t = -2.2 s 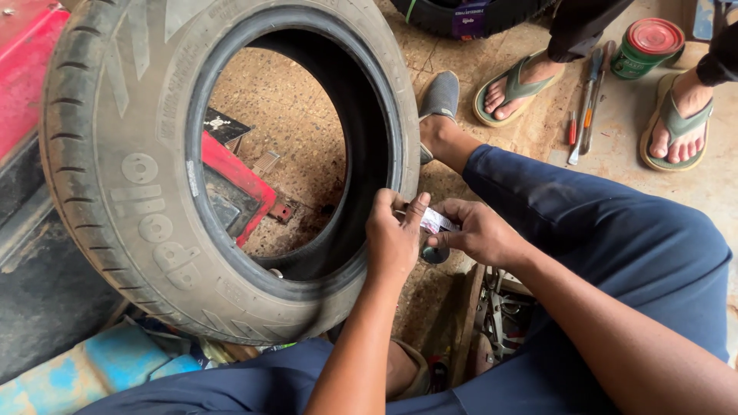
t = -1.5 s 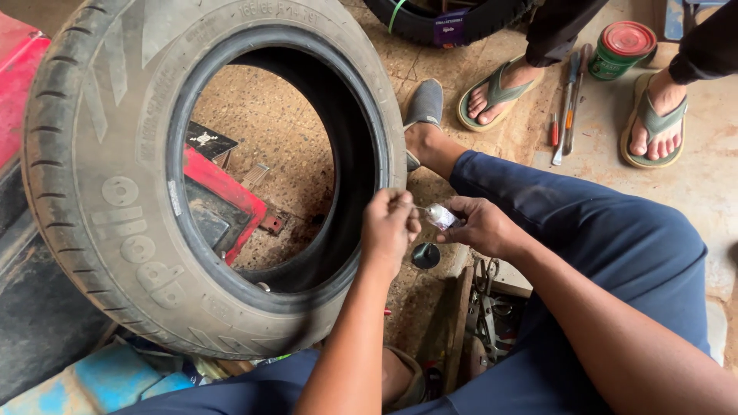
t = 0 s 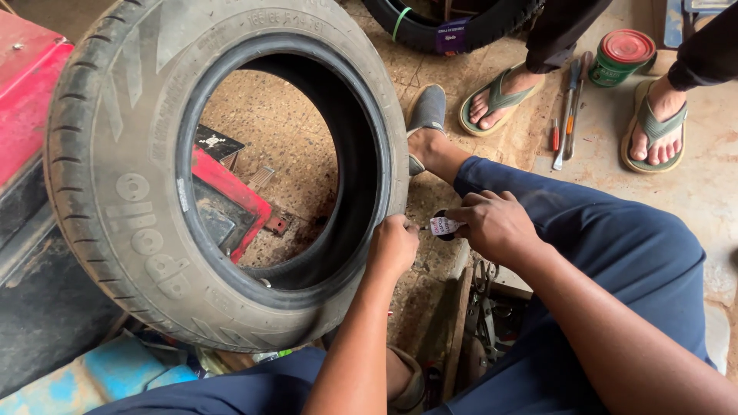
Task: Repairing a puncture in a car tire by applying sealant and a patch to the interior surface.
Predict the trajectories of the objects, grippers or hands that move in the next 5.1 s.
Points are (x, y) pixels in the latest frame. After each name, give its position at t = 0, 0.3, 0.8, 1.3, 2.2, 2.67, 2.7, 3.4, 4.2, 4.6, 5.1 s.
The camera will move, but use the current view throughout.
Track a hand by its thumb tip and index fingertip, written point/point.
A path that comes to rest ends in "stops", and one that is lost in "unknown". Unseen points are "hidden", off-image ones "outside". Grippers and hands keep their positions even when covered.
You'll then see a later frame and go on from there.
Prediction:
round black tire patch with stem: (445, 228) (445, 233) (443, 239) (443, 239) (440, 244) (439, 248) (438, 249) (438, 242) stops

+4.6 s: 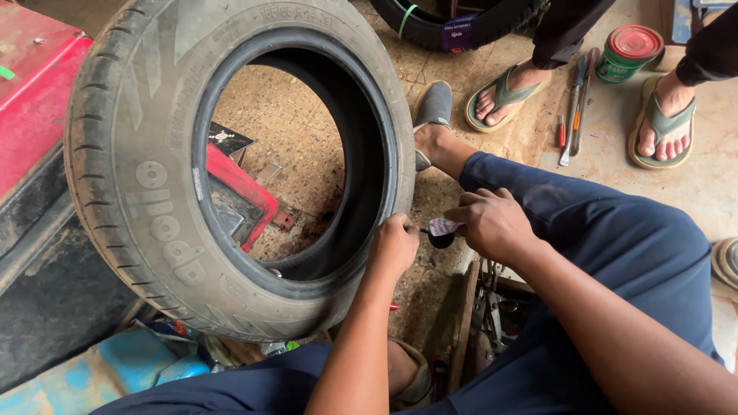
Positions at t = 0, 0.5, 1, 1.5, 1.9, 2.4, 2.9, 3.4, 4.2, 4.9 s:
small white and red sealant tube: (444, 226) (447, 224) (443, 224) (442, 225) (447, 229) (457, 202) stops
round black tire patch with stem: (441, 239) (444, 239) (441, 240) (440, 239) (436, 242) (427, 264) (437, 266) stops
left hand: (417, 227)/(411, 226) (415, 228)/(412, 227) (412, 229)/(412, 228) (414, 227)/(411, 227) (414, 228)/(410, 227) (414, 256)/(418, 256) (405, 192)/(410, 193) (415, 193)/(414, 197) (425, 192)/(425, 194) (431, 204)/(431, 193)
right hand: (460, 231)/(448, 219) (459, 230)/(449, 218) (455, 230)/(444, 219) (458, 232)/(446, 221) (460, 236)/(449, 224) (457, 217)/(456, 205) (453, 222)/(446, 207) (452, 227)/(445, 212) stops

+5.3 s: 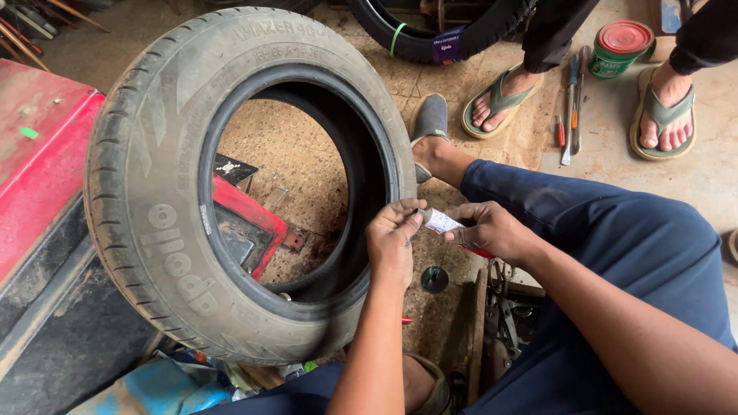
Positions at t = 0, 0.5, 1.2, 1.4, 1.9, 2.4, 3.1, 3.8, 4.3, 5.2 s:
small white and red sealant tube: (444, 224) (485, 263) (520, 335) (520, 335) (520, 335) (520, 335) (520, 335) (520, 335) hidden hidden
round black tire patch with stem: (434, 279) (434, 279) (438, 280) (442, 246) (447, 228) (435, 246) (420, 247) (418, 252) (414, 254) (421, 238)
left hand: (422, 215)/(419, 205) (426, 232)/(417, 210) (421, 265)/(422, 268) (413, 231)/(410, 239) (408, 219)/(408, 224) (406, 224)/(412, 222) (409, 215)/(406, 221) (399, 209)/(396, 223) (389, 208)/(385, 221) (396, 207)/(388, 222)
right hand: (446, 238)/(439, 225) (484, 254)/(471, 238) (469, 267)/(467, 256) (453, 281)/(448, 272) (436, 275)/(430, 262) (433, 273)/(431, 262) (431, 274)/(425, 265) (424, 284)/(418, 269) (424, 296)/(411, 275) (429, 273)/(425, 258)

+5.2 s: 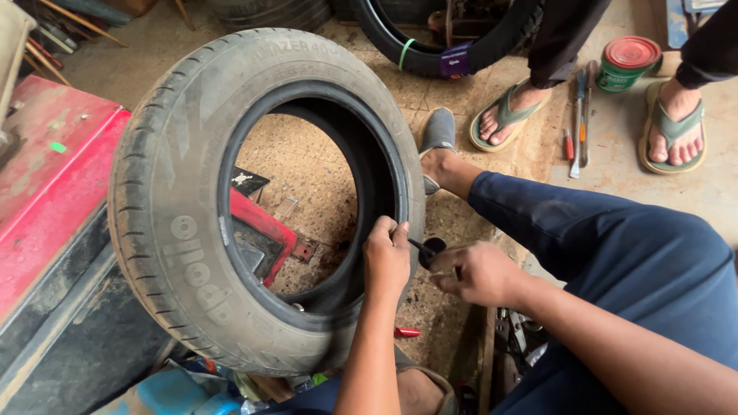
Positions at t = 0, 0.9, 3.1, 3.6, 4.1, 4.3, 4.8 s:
dusty Apollo car tire: (266, 203) (299, 189) hidden hidden (304, 184) stops
round black tire patch with stem: (431, 252) (407, 238) hidden hidden hidden hidden hidden
left hand: (407, 221)/(398, 236) (304, 211)/(244, 193) unknown
right hand: (440, 286)/(435, 271) (405, 242)/(393, 210) (315, 311)/(313, 308) (304, 312)/(306, 313) (290, 316)/(297, 315) (288, 312)/(294, 305) (289, 298)/(289, 299)

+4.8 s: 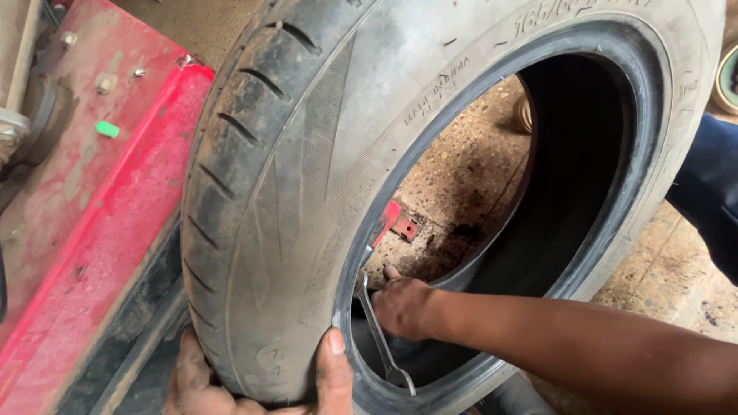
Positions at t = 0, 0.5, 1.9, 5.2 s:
dusty Apollo car tire: (444, 202) (437, 200) (439, 194) (658, 140)
left hand: (330, 341)/(203, 312) (325, 349)/(222, 303) (337, 313)/(194, 316) outside
right hand: (394, 319)/(392, 314) (402, 323)/(405, 322) (390, 302)/(382, 276) outside

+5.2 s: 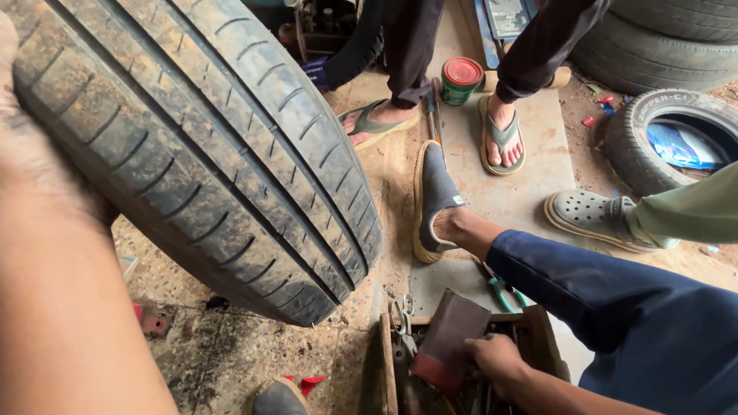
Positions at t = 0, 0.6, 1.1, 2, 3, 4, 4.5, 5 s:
dusty Apollo car tire: (208, 138) (220, 150) (206, 154) (213, 147) (216, 139) (238, 75) (251, 82) (249, 115)
smartphone in brown wallet case: (452, 340) (454, 318) (454, 318) (454, 318) (461, 311) (436, 300) hidden hidden
left hand: outside/(30, 6) (4, 54)/(76, 14) (9, 47)/(76, 10) (15, 35)/(74, 0) (15, 35)/outside outside outside (95, 15)/(120, 12)
right hand: (465, 340)/(465, 349) (492, 309)/(491, 313) (482, 336)/(490, 339) (502, 318)/(513, 339) (492, 308)/(505, 318) (463, 243)/(468, 208) (485, 259)/(486, 236) (435, 162)/(422, 166)

